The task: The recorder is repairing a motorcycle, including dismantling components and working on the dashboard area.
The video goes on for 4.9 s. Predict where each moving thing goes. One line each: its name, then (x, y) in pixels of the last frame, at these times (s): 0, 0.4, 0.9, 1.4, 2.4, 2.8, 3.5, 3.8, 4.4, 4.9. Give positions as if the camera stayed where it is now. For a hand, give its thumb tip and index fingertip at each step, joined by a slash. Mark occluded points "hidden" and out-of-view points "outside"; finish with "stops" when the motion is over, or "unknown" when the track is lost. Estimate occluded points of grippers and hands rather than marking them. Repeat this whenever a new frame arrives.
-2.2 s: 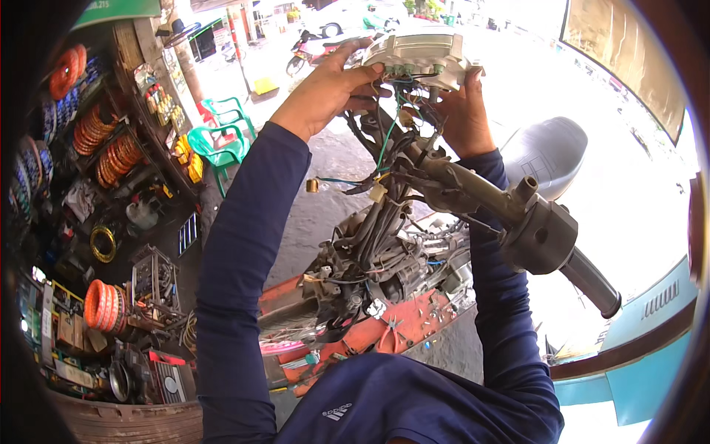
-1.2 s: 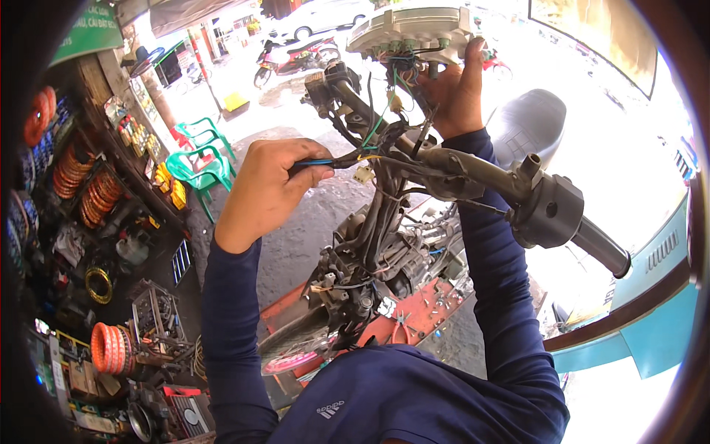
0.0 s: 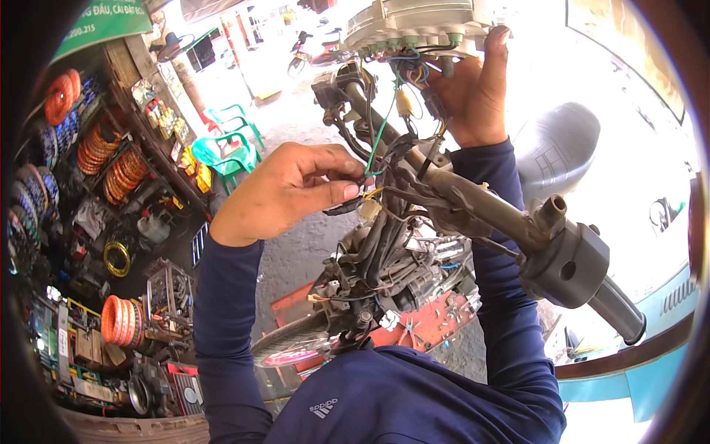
speedometer cluster with white housing: (416, 27) (413, 27) (410, 26) (408, 23) (412, 20) (411, 21) (404, 23) (388, 28) (368, 89) (349, 89)
black wire bundle with bulb socket: (351, 203) (348, 205) (349, 198) (343, 176) (372, 230) stops
left hand: (359, 185)/(360, 182) (354, 190)/(353, 181) (358, 212)/(351, 187) (347, 201)/(340, 178) (355, 103)/(367, 95) (396, 100)/(387, 73) (351, 74)/(344, 50) (347, 74)/(321, 43) (372, 150)/(315, 45) (339, 138)/(309, 46)
right hand: (512, 31)/(442, 12) (510, 28)/(435, 1) (505, 26)/outside (501, 23)/outside (513, 31)/(432, 10) (515, 34)/(442, 15) (502, 26)/(429, 10) (460, 18)/(411, 9) (402, 154)/(401, 18) (421, 105)/(362, 23)

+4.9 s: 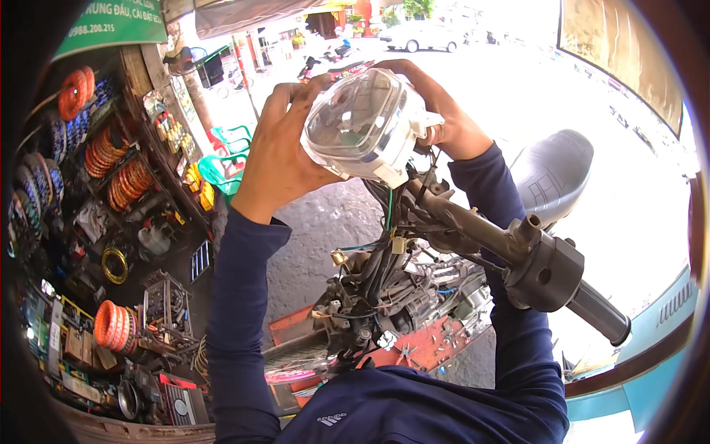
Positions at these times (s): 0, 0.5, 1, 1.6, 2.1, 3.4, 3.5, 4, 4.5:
speedometer cluster with white housing: (362, 125) (357, 127) (346, 124) (419, 122) (415, 142) (399, 142) stops
left hand: (349, 167)/(328, 83) (352, 173)/(353, 72) (339, 162)/(334, 66) (365, 150)/(423, 91) (367, 177)/(430, 100) (301, 237)/(292, 208) (307, 320)/(300, 306) (337, 361)/(336, 362) (332, 362)/(330, 360)
right hand: (421, 142)/(374, 65) (422, 120)/(396, 79) (424, 150)/(421, 155) (511, 124)/(469, 100) (503, 150)/(472, 119) (515, 255)/(506, 262) (511, 288)/(500, 300) (459, 333)/(457, 336) (490, 273)/(507, 260)

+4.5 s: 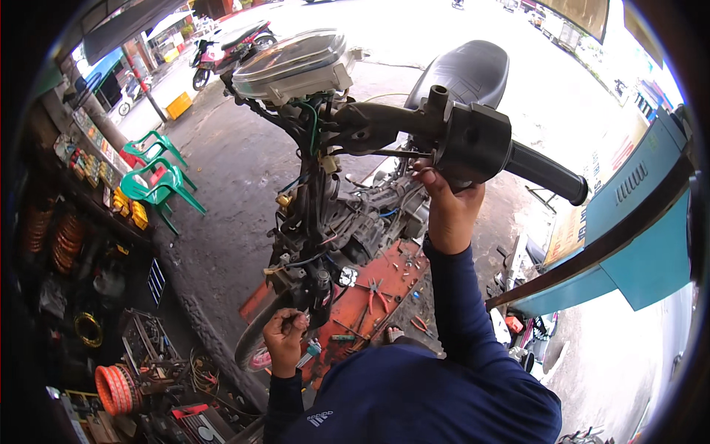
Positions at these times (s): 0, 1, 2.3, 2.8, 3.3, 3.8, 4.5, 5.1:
black wire bundle with bulb socket: (300, 183) (300, 183) (273, 141) (303, 147) (298, 146) (307, 147) (312, 158) (304, 179)
left hand: (304, 316)/(302, 315) (331, 311)/(330, 311) (270, 146)/(264, 132) (316, 177)/(305, 134) (287, 153)/(293, 138) (311, 167)/(303, 127) (319, 179)/(311, 141) (328, 356)/(328, 362)
right hand: (419, 168)/(433, 153) (373, 159)/(385, 137) (397, 171)/(399, 153) (389, 157)/(393, 146) (343, 175)/(334, 137) (335, 167)/(333, 153) (343, 168)/(340, 148) (424, 320)/(433, 324)

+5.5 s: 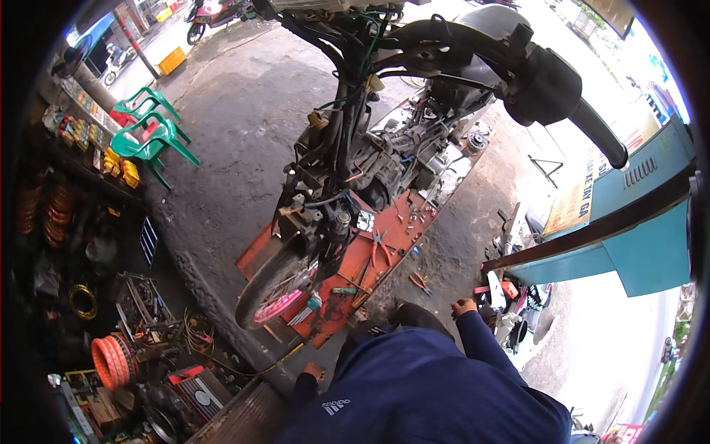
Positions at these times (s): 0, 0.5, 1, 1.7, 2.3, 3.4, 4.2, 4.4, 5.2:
long black-handled screwdriver: hidden (360, 279) (360, 279) (360, 279) (360, 279) (360, 279) (417, 282) (413, 261) (437, 309)
left hand: (325, 366)/(322, 368) (381, 386)/(383, 388) (383, 386)/(378, 388) (412, 405)/(408, 399) (409, 358)/(403, 363) (327, 307)/(325, 304) (403, 288)/(399, 284) (400, 251)/(403, 247) (430, 304)/(430, 295)
right hand: (452, 304)/(455, 307) (461, 354)/(461, 355) (467, 349)/(469, 346) (465, 383)/(465, 379) (464, 309)/(469, 306) (447, 266)/(454, 267) (423, 286)/(416, 274) (423, 271)/(418, 263) (434, 313)/(431, 308)

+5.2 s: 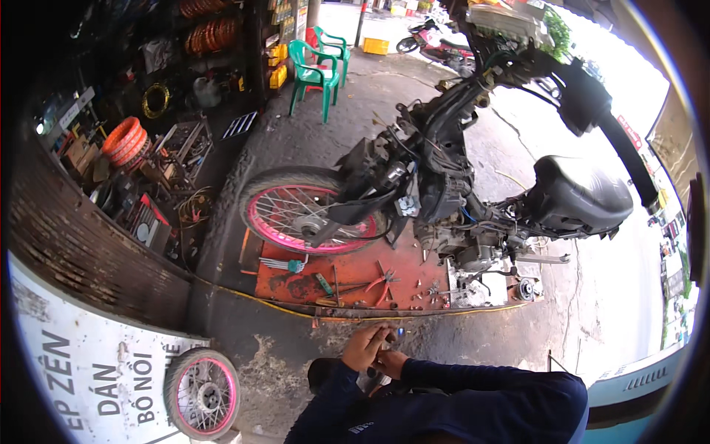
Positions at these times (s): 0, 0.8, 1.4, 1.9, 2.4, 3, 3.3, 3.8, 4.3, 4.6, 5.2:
long black-handled screwdriver: (379, 357) (186, 231) (204, 123) (272, 102) (361, 115) (406, 142) (423, 155) (388, 170) (386, 170) (401, 190) (408, 185)
left hand: (385, 330)/(392, 325) (175, 267)/(176, 261) (193, 132)/(197, 132) (265, 96)/(265, 100) (348, 104)/(349, 111) (418, 143)/(414, 150) (422, 172)/(417, 178) (421, 186)/(422, 188) (411, 174)/(410, 178) (402, 192)/(398, 194) (414, 197)/(411, 204)
right hand: (371, 364)/(373, 360) (192, 225)/(192, 232) (229, 132)/(226, 134) (286, 118)/(282, 116) (360, 112)/(358, 118) (403, 149)/(403, 154) (410, 159)/(407, 164) (374, 163)/(368, 168) (365, 157)/(364, 162) (391, 185)/(388, 187) (394, 178)/(393, 187)

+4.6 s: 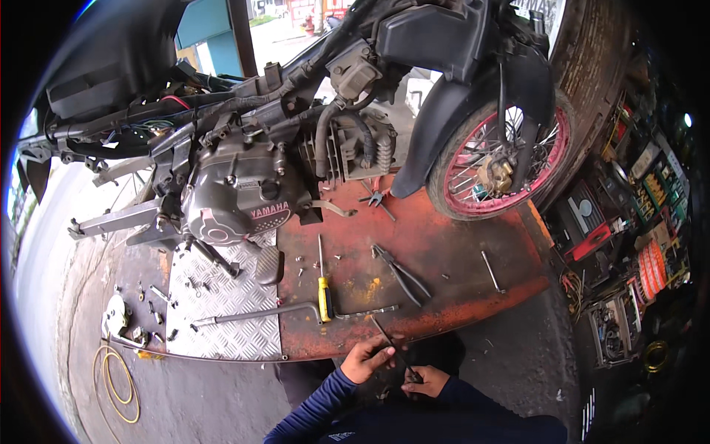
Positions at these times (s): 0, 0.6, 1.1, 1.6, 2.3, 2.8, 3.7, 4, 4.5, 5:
long black-handled screwdriver: (397, 352) (409, 300) (447, 218) (435, 150) (439, 156) (440, 157) (444, 157) (441, 151) (442, 159) (445, 139)
left hand: (392, 350)/(397, 348) (392, 262)/(396, 244) (421, 150)/(421, 138) (390, 100)/(398, 93) (397, 91)/(393, 82) (396, 90)/(393, 81) (392, 89)/(394, 89) (372, 93)/(386, 83) (362, 89)/(379, 78) (355, 89)/(373, 76)
right hand: (406, 389)/(410, 385) (435, 347)/(428, 325) (468, 291)/(468, 261) (467, 196)/(469, 173) (470, 199)/(462, 179) (473, 196)/(462, 177) (480, 187)/(470, 179) (481, 189)/(471, 179) (480, 193)/(471, 186) (490, 175)/(486, 161)

